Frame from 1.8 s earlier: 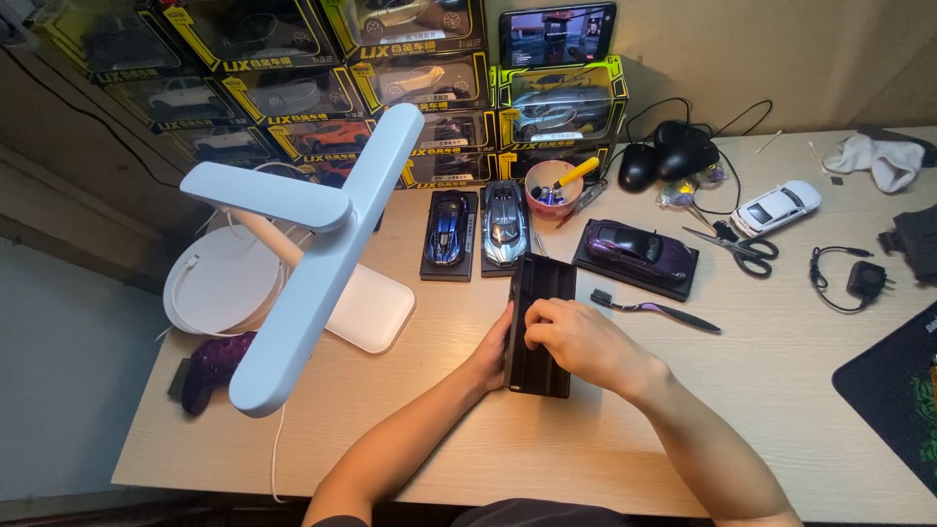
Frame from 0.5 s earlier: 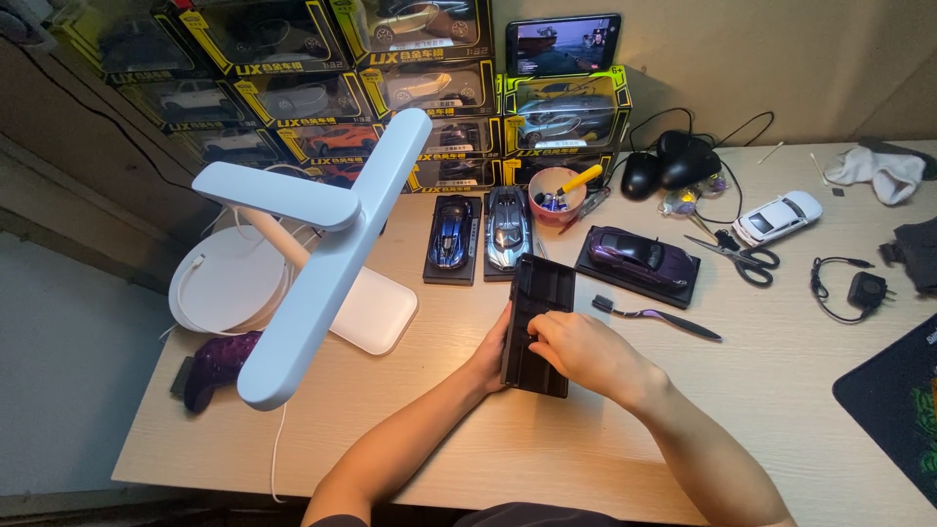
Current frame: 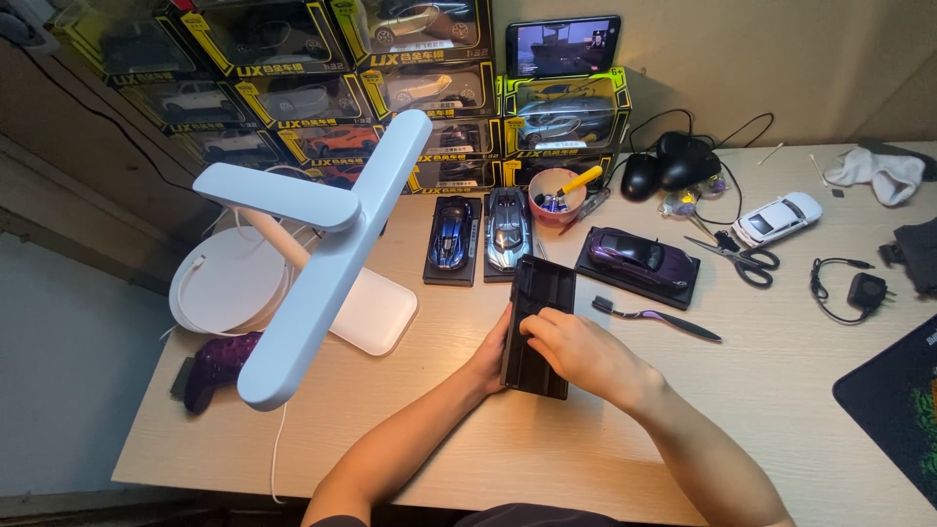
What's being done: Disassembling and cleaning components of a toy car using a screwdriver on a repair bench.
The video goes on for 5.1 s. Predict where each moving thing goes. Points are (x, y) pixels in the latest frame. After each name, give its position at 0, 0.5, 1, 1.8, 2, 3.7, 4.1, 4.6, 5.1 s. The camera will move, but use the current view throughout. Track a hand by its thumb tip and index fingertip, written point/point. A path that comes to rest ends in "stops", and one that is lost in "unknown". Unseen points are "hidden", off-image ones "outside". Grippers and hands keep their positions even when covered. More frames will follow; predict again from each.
right hand: (530, 338)/(527, 335) (526, 338)/(532, 327) (530, 340)/(534, 327) (536, 336)/(531, 337) (531, 331)/(532, 335) (543, 318)/(547, 321) (574, 337)/(573, 336) (569, 321)/(564, 314) (539, 308)/(538, 299)

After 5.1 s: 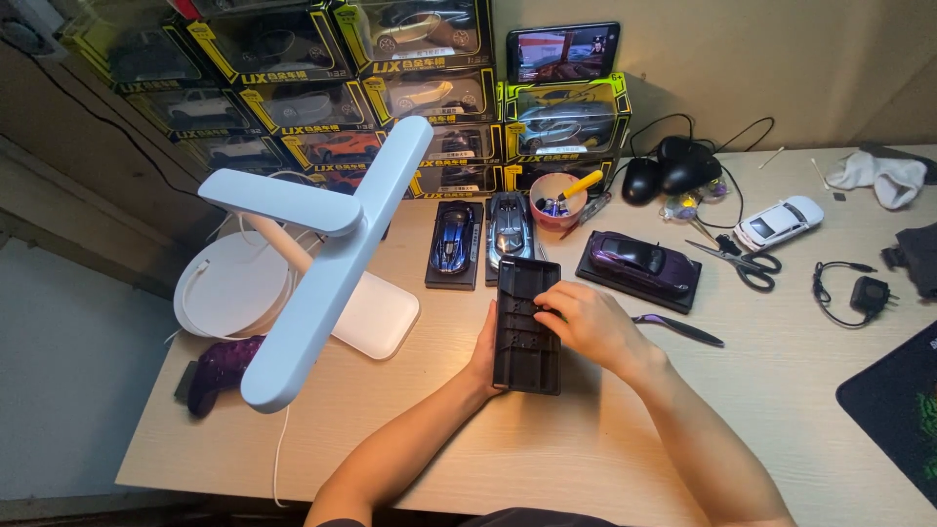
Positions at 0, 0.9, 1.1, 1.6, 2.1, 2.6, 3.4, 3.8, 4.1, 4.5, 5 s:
right hand: (539, 314)/(538, 305) (546, 316)/(554, 315) (546, 318)/(554, 317) (542, 318)/(559, 331) (551, 318)/(553, 318) (549, 312)/(557, 323) (543, 324)/(548, 316) (546, 319)/(549, 313) (555, 314)/(559, 327) (543, 322)/(555, 313) (555, 316)/(553, 321)

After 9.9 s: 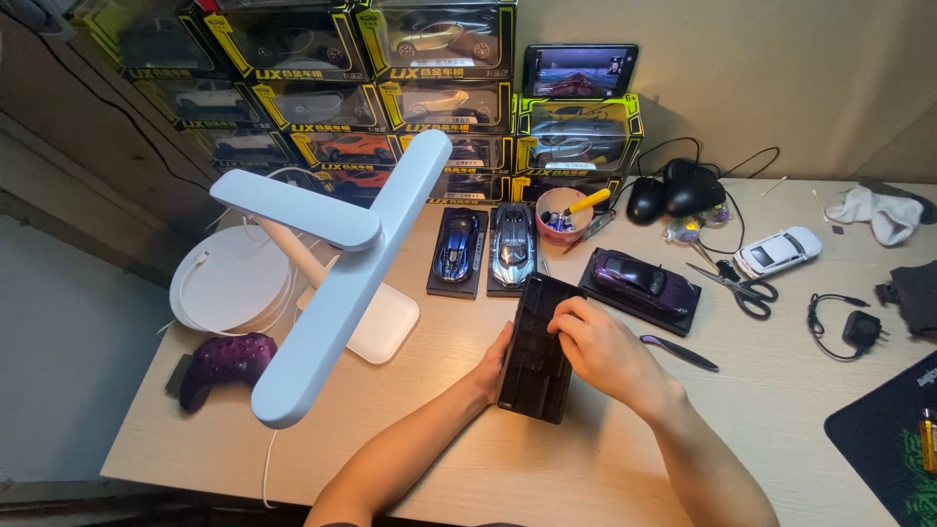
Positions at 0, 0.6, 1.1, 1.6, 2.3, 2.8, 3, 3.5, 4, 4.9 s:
left hand: (451, 335)/(499, 343) (453, 334)/(500, 342) (452, 334)/(499, 341) (452, 332)/(501, 340) (444, 330)/(493, 338) (441, 332)/(489, 342) (442, 331)/(491, 341) (439, 322)/(489, 333) (464, 328)/(515, 339) (494, 326)/(541, 337)
right hand: (559, 332)/(558, 337) (553, 347)/(557, 336) (550, 347)/(553, 335) (548, 340)/(546, 323) (559, 323)/(554, 331) (553, 326)/(551, 324) (549, 330)/(547, 323) (545, 330)/(549, 333) (550, 321)/(543, 323) (544, 336)/(546, 337)

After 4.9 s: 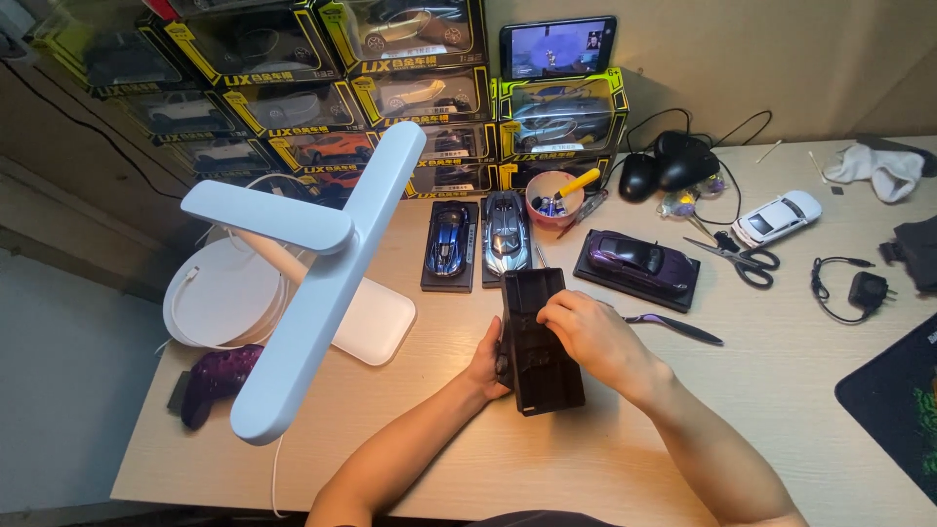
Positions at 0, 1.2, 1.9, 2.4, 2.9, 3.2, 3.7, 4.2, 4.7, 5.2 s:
black plastic display base: (543, 341) (441, 342) (517, 346) (588, 376) (487, 407) (413, 420) (414, 405) stops
black toy car: (504, 356) hidden (502, 366) (441, 359) (442, 379) (483, 373) (506, 291) (544, 339) (513, 299) (513, 328)
left hand: (495, 316)/(544, 322) (399, 320)/(452, 315) (481, 326)/(522, 319) (407, 344)/(458, 332) (430, 388)/(468, 358) (465, 371)/(503, 345) (474, 270)/(529, 269) (515, 318)/(564, 317) (530, 326)/(493, 271) (485, 308)/(536, 312)
right hand: (545, 321)/(547, 322) (578, 329)/(577, 330) (525, 410)/(518, 366) (632, 373)/(625, 345) (510, 433)/(513, 347) (492, 431)/(491, 368) (520, 428)/(518, 391) (695, 385)/(694, 365) (678, 393)/(676, 388) (683, 390)/(682, 385)

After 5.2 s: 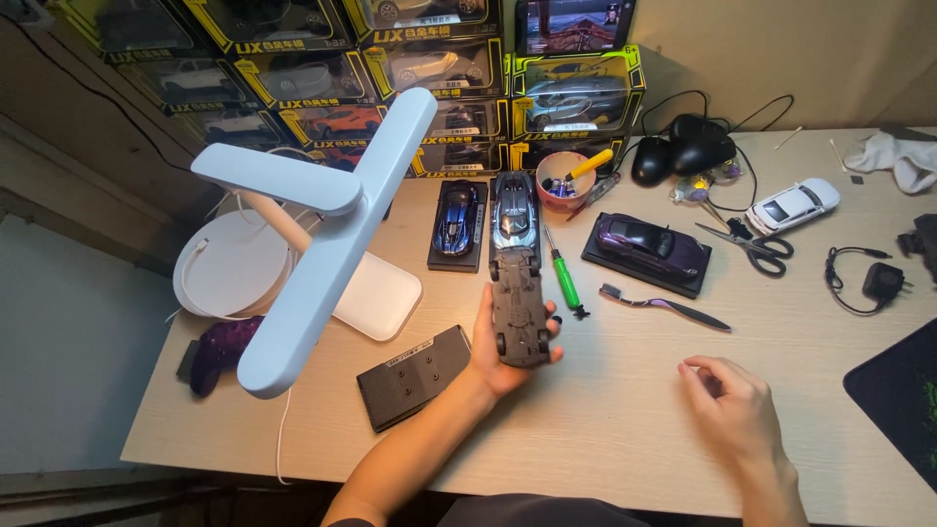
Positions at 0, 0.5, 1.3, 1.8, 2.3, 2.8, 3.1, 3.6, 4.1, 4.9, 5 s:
black toy car: (518, 306) (566, 377) (536, 349) (544, 330) (521, 288) (515, 281) (514, 279) (514, 280) (517, 285) (533, 297) (533, 297)
green screwdriver: (564, 278) (564, 278) (557, 264) (673, 228) (565, 268) (550, 262) (550, 262) (548, 263) (558, 266) (561, 277) (561, 277)
left hand: (491, 285)/(542, 291) (543, 338)/(591, 368) (507, 320)/(557, 335) (522, 306)/(563, 317) (490, 267)/(545, 277) (486, 266)/(540, 279) (489, 267)/(531, 275) (486, 269)/(531, 274) (497, 272)/(525, 273) (509, 278)/(553, 288) (509, 280)/(554, 290)
right hand: (688, 374)/(687, 369) (653, 368)/(653, 359) (559, 281)/(580, 289) (685, 237)/(694, 215) (585, 264)/(584, 255) (568, 266)/(567, 257) (567, 266)/(568, 257) (564, 262)/(566, 256) (571, 267)/(582, 265) (571, 282)/(575, 255) (566, 281)/(571, 263)

